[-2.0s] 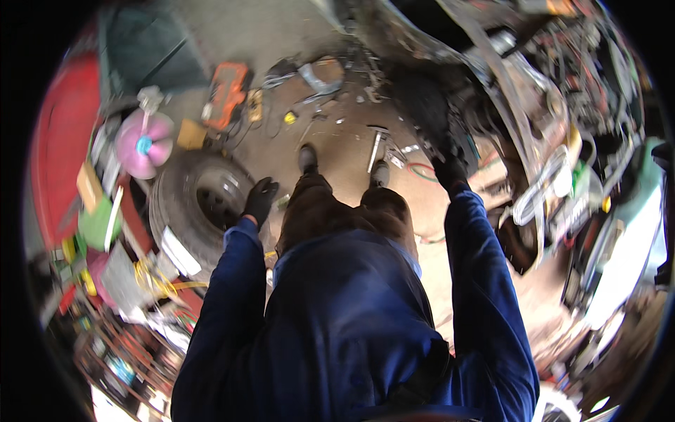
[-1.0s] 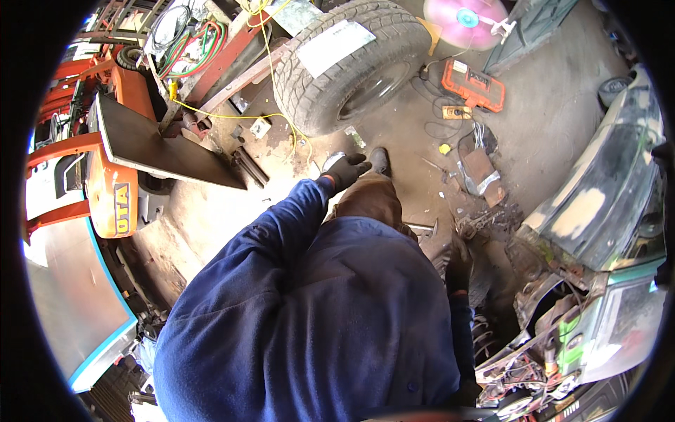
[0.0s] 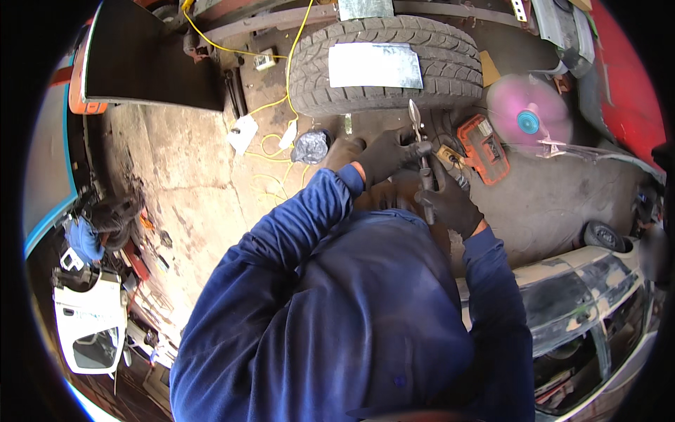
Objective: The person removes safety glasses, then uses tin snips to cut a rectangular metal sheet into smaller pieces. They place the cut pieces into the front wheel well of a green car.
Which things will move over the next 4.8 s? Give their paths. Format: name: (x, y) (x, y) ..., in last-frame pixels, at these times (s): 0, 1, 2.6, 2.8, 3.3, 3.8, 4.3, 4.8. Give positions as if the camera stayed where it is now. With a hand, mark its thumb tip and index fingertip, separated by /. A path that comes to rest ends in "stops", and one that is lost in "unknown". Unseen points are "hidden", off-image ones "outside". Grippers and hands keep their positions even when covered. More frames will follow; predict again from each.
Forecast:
tin snips with teal handles: (423, 156) (418, 72) (426, 117) stops
rectangular shiny metal sheet: (374, 65) (374, 65) (369, 53) stops
left hand: (426, 141)/(423, 142) (362, 97)/(376, 97) (366, 69)/(371, 71) stops
right hand: (419, 195)/(426, 157) (423, 90)/(413, 81) (441, 146)/(431, 121) (440, 144)/(431, 120) (435, 138)/(431, 116) (432, 139)/(429, 118) (434, 142)/(434, 126) (429, 143)/(429, 130)

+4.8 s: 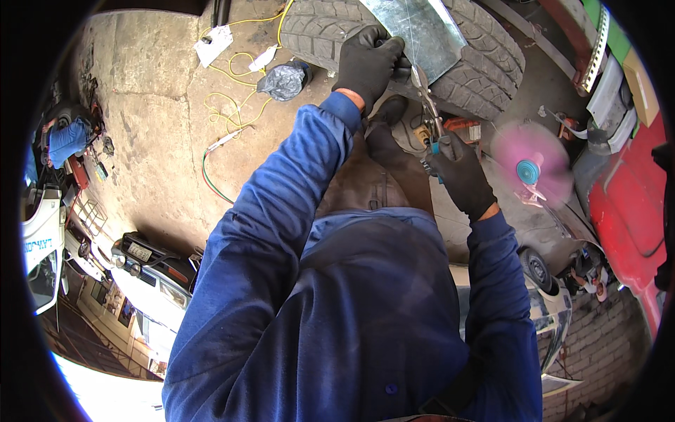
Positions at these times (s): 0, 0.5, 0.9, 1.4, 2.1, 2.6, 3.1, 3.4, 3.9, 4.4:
tin snips with teal handles: (432, 120) (432, 121) (430, 121) (430, 128) (428, 124) (425, 130) (424, 131) (425, 133) (424, 128) (425, 134)
rectangular shiny metal sheet: (418, 27) (418, 28) (418, 28) (413, 31) (413, 31) (412, 34) (413, 41) (413, 42) (413, 44) (414, 49)
left hand: (400, 41)/(402, 44) (401, 41)/(402, 44) (401, 41)/(402, 44) (403, 45)/(401, 51) (401, 47)/(396, 56) (401, 54)/(396, 60) (404, 63)/(399, 65) (403, 65)/(399, 68) (405, 65)/(400, 69) (404, 73)/(399, 77)
right hand: (428, 159)/(432, 138) (429, 156)/(432, 143) (428, 157)/(432, 143) (427, 166)/(431, 161) (425, 158)/(430, 158) (421, 165)/(424, 163) (419, 165)/(420, 164) (419, 166)/(423, 161) (419, 160)/(422, 163) (416, 167)/(420, 161)

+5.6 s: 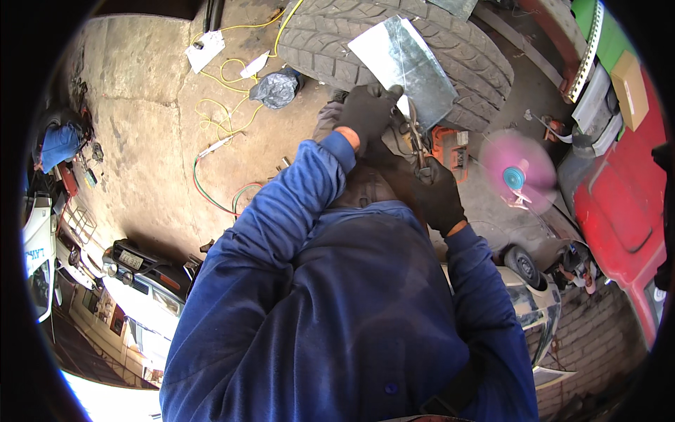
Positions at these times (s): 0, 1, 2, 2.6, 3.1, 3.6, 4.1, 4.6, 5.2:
tin snips with teal handles: (418, 150) (420, 146) (419, 146) (416, 145) (418, 153) (420, 162) (419, 161) (416, 161) (419, 166)
rectangular shiny metal sheet: (405, 70) (408, 70) (411, 69) (413, 67) (414, 76) (414, 85) stops
left hand: (396, 91)/(392, 106) (400, 89)/(394, 115) (405, 88)/(400, 100) (401, 102)/(402, 94) (407, 99)/(398, 107) (410, 105)/(401, 125) (402, 104)/(404, 121) (404, 104)/(396, 127) (413, 116)/(408, 113)
right hand: (408, 176)/(413, 168) (412, 181)/(412, 169) (408, 174)/(412, 172) (407, 158)/(408, 169) (408, 168)/(411, 174) (408, 173)/(412, 176) stops

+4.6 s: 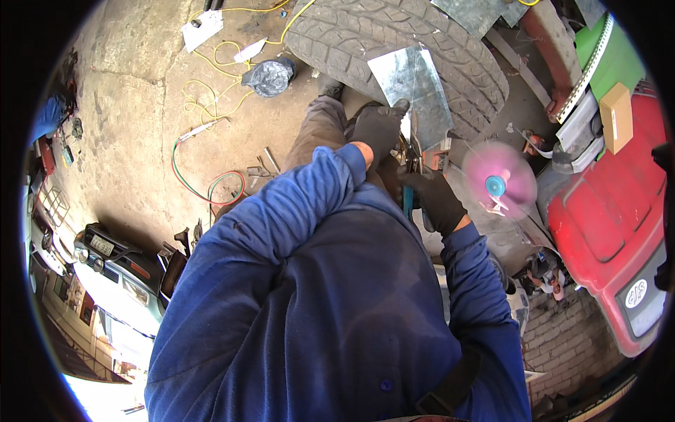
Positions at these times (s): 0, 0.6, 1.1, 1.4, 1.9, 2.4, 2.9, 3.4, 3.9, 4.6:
tin snips with teal handles: (412, 162) (414, 167) (415, 184) (415, 182) (420, 165) (419, 160) (421, 158) (416, 160) stops
left hand: (406, 108)/(393, 128) (412, 120)/(406, 116) (409, 103)/(397, 133) (408, 105)/(399, 128) (410, 104)/(396, 133) (408, 103)/(400, 135) (408, 100)/(402, 131) (406, 109)/(397, 139) stops
right hand: (403, 176)/(400, 180) (404, 178)/(404, 180) (407, 201)/(405, 198) (408, 207)/(406, 196) (410, 177)/(410, 178) (405, 180)/(409, 182) (408, 173)/(409, 176) (405, 174)/(407, 176) (404, 178)/(404, 182) (403, 171)/(404, 179)

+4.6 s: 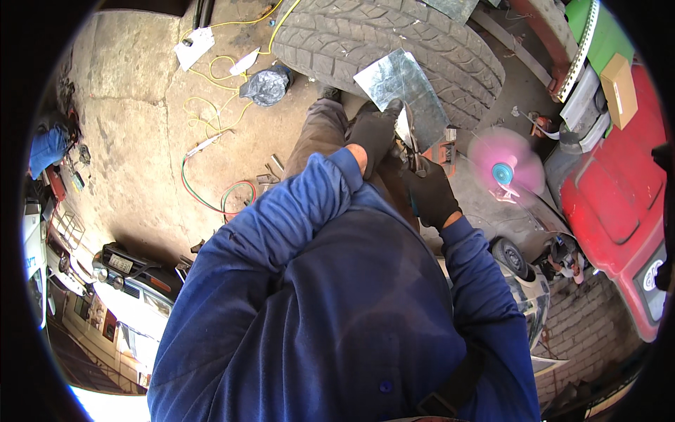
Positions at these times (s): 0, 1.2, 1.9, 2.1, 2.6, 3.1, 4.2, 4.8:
tin snips with teal handles: (415, 156) (407, 166) (406, 161) (407, 163) (401, 158) (403, 159) (395, 169) (400, 166)
rectangular shiny metal sheet: (404, 98) (398, 112) (396, 111) (392, 109) (390, 110) (390, 110) (391, 127) (392, 121)
left hand: (396, 102)/(392, 134) (388, 110)/(384, 140) (383, 115)/(384, 140) (384, 113)/(380, 134) (378, 116)/(380, 128) (378, 113)/(379, 133) (379, 126)/(390, 157) (387, 121)/(376, 137)
right hand: (403, 169)/(405, 176) (397, 177)/(402, 181) (395, 174)/(398, 175) (398, 170)/(398, 175) (390, 169)/(396, 172) (391, 171)/(392, 179) (390, 182)/(397, 177) (393, 180)/(400, 175)

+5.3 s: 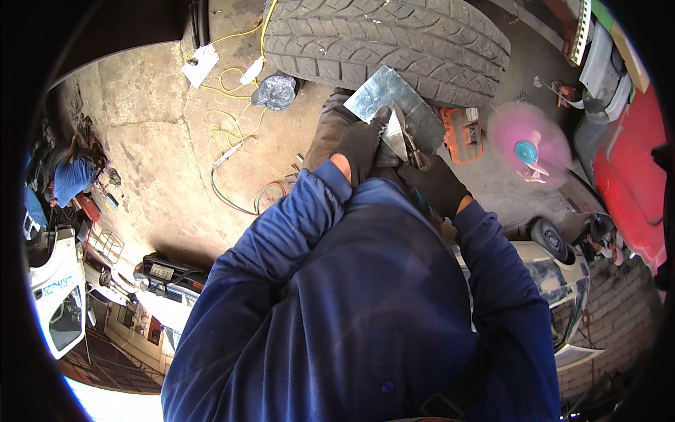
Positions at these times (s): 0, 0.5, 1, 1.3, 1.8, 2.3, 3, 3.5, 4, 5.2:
rectangular shiny metal sheet: (395, 110) (395, 110) (394, 110) (395, 111) (398, 117) (396, 114) (396, 114) (397, 114) (400, 110) (399, 125)
left hand: (388, 115)/(387, 125) (388, 122)/(388, 125) (383, 111)/(395, 135) (384, 111)/(398, 137) (384, 115)/(392, 127) (377, 99)/(374, 109) (380, 99)/(373, 110) (383, 100)/(378, 105) (385, 97)/(379, 107) (380, 107)/(371, 116)

